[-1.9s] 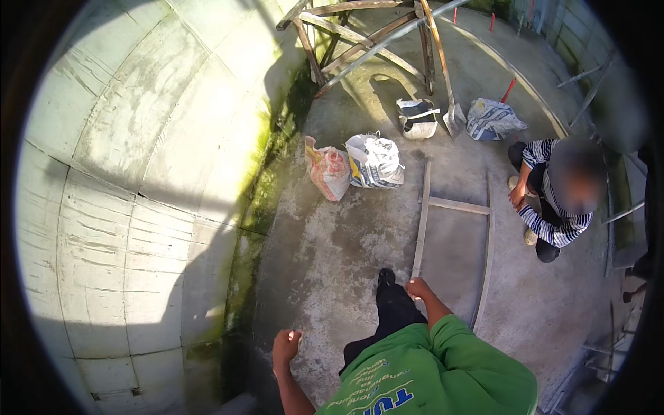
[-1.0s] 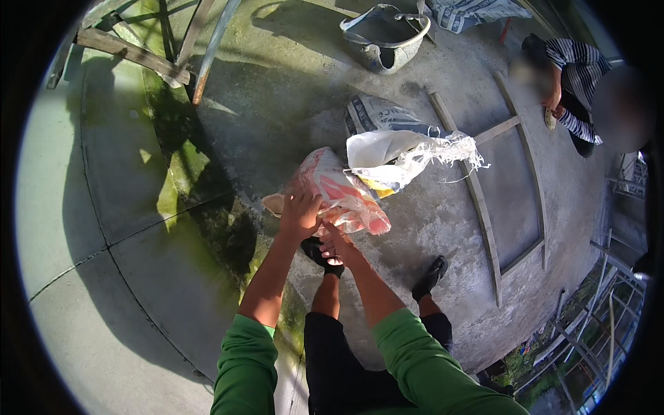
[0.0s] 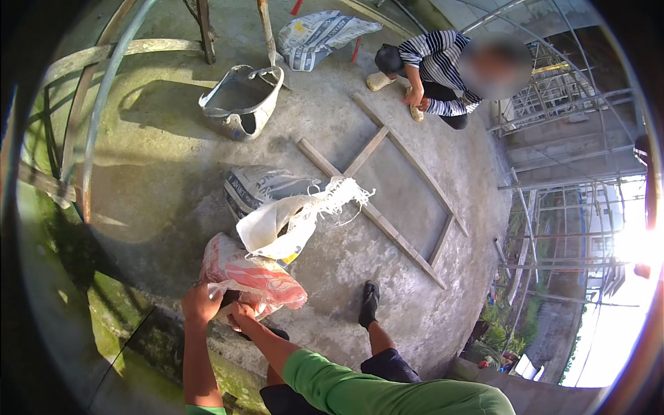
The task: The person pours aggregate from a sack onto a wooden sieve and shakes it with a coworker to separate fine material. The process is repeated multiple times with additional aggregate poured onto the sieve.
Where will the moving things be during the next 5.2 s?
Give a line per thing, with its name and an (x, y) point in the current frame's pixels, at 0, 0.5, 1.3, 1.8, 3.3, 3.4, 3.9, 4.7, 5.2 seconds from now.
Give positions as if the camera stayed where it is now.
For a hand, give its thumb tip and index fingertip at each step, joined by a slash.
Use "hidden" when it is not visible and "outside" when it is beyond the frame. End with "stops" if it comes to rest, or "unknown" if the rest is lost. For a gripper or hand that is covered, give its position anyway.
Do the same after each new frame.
red and white woven sack: (249, 278) (237, 287) (288, 307) (356, 323) (416, 241) (416, 241) (410, 238) (413, 237) (419, 240)
left hand: (219, 290)/(207, 291) (198, 284)/(190, 281) (260, 319)/(267, 323) (337, 338)/(342, 340) (378, 254)/(361, 242) (376, 260)/(355, 252) (376, 235)/(359, 228) (389, 234)/(375, 229) (384, 241)/(378, 241)
right hand: (232, 299)/(230, 312) (244, 343)/(241, 344) (325, 352)/(322, 356) (372, 359)/(369, 363) (451, 277)/(442, 278) (441, 281)/(432, 283) (413, 257)/(409, 263) (406, 255)/(408, 261) (415, 261)/(413, 260)

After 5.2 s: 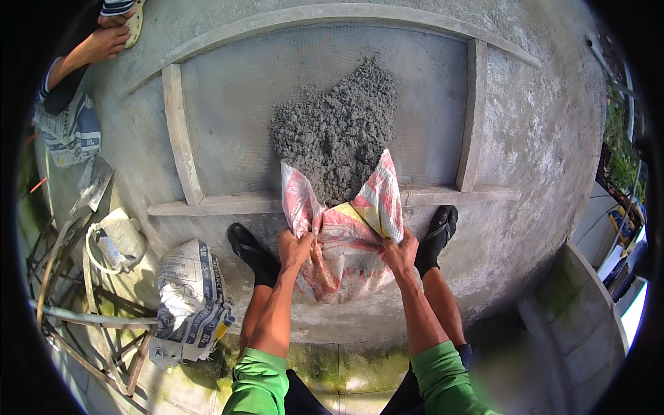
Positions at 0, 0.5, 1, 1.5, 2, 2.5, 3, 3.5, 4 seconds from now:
red and white woven sack: (344, 241) (339, 231) (339, 229) (341, 227) (334, 237) (329, 223) (332, 234) (348, 309) (330, 288)
left hand: (310, 234)/(304, 238) (297, 233)/(298, 231) (291, 173)/(291, 179) (290, 180)/(289, 178) (280, 205)/(281, 197) (252, 181)/(257, 178) (228, 185)/(245, 178) (277, 302)/(287, 286) (308, 271)/(312, 259)
right hand: (390, 237)/(389, 232) (393, 230)/(393, 225) (372, 175)/(379, 184) (387, 160)/(377, 164) (394, 201)/(387, 186) (414, 161)/(405, 154) (410, 179)/(401, 176) (421, 279)/(411, 281) (394, 270)/(395, 265)

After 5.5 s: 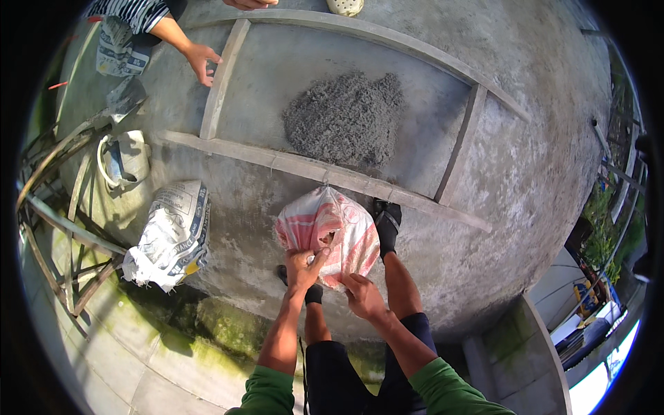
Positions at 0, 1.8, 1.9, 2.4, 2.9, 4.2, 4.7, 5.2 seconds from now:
red and white woven sack: (328, 234) (322, 233) (317, 239) (308, 272) (247, 294) (230, 273) stops
wooden-framed mesh sieve: (344, 104) (344, 104) (344, 104) (344, 104) (344, 104) (344, 104) (344, 104) (362, 88)
left hand: (328, 252)/(316, 262) (326, 243)/(313, 257) (315, 251)/(303, 268) (260, 299)/(260, 306) (215, 328)/(219, 326) (372, 351)/(376, 346) (455, 244)/(453, 247) (459, 201)/(446, 208)
right hand: (348, 292)/(340, 279) (365, 271)/(360, 264) (361, 280)/(359, 275) (375, 298)/(374, 287) (272, 328)/(262, 325) (502, 312)/(490, 302) (553, 175)/(555, 168) (511, 111)/(513, 95)

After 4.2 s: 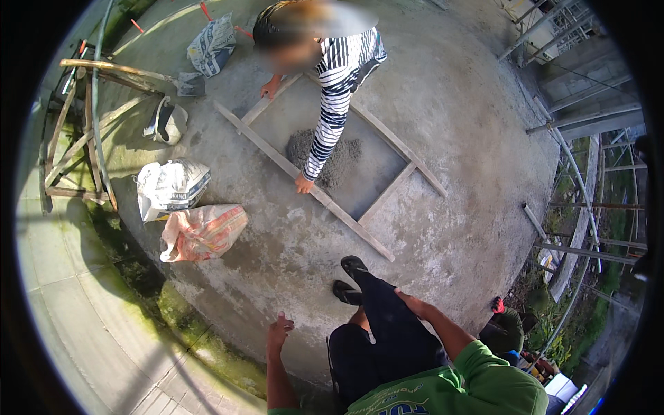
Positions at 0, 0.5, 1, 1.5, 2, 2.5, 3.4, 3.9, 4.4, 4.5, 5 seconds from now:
wooden-framed mesh sieve: (327, 150) (327, 150) (330, 153) (329, 156) (328, 156) (322, 159) (322, 139) (305, 107) (295, 121) (285, 113) (312, 147)
left hand: (285, 319)/(289, 319) (370, 267)/(370, 272) (383, 250)/(373, 253) (388, 257)/(386, 259) (386, 261)/(384, 263) (382, 284)/(375, 289) (380, 299)/(374, 301) (354, 281)/(353, 283) (346, 301)/(343, 301) (334, 295)/(332, 296) (368, 329)/(366, 331)
right hand: (397, 293)/(392, 301) (459, 225)/(462, 222) (436, 188)/(440, 178) (439, 188)/(442, 180) (443, 192)/(443, 183) (433, 227)/(432, 220) (451, 228)/(450, 222) (452, 205)/(451, 199) (446, 220)/(446, 217) (441, 214)/(441, 210) (460, 249)/(461, 242)

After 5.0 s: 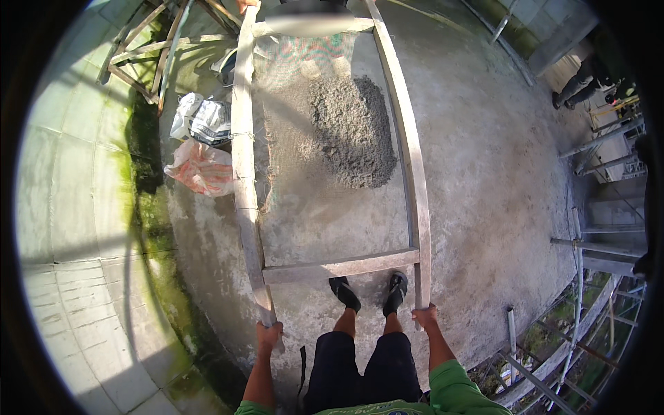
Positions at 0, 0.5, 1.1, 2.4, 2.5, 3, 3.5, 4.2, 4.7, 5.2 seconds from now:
wooden-framed mesh sieve: (327, 145) (332, 147) (330, 130) (326, 112) (332, 140) (321, 95) (322, 109) (314, 99) (327, 136) (335, 124)
left hand: (279, 324)/(277, 325) (290, 330)/(287, 331) (289, 313)/(286, 314) (284, 302)/(281, 303) (298, 330)/(295, 330) (280, 287)/(278, 288) (282, 299)/(280, 300) (271, 287)/(270, 289) (291, 338)/(288, 338) (295, 318)/(292, 320)
right hand: (412, 312)/(417, 306) (419, 312)/(425, 306) (424, 294)/(429, 290) (427, 278)/(431, 275) (428, 306)/(434, 302) (434, 259)/(437, 257) (427, 277)/(432, 275) (424, 264)/(427, 264) (426, 313)/(431, 309) (435, 299)/(440, 294)

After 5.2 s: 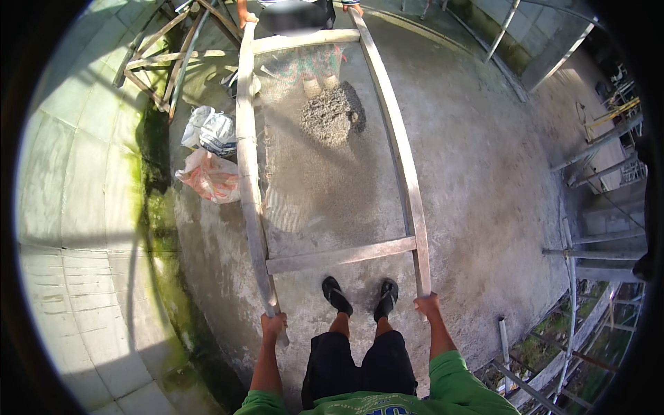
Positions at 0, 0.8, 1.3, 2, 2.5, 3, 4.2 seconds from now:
wooden-framed mesh sieve: (324, 143) (313, 165) (314, 115) (310, 109) (309, 123) (318, 167) (316, 129)
left hand: (284, 315)/(282, 317) (285, 342)/(282, 343) (267, 279)/(267, 281) (263, 273)/(262, 276) (267, 292)/(266, 294) (298, 349)/(295, 351) (277, 309)/(275, 310)
right hand: (415, 302)/(421, 298) (411, 318)/(417, 313) (417, 262)/(420, 261) (416, 253)/(420, 252) (413, 271)/(417, 268) (424, 321)/(429, 317) (426, 287)/(433, 279)

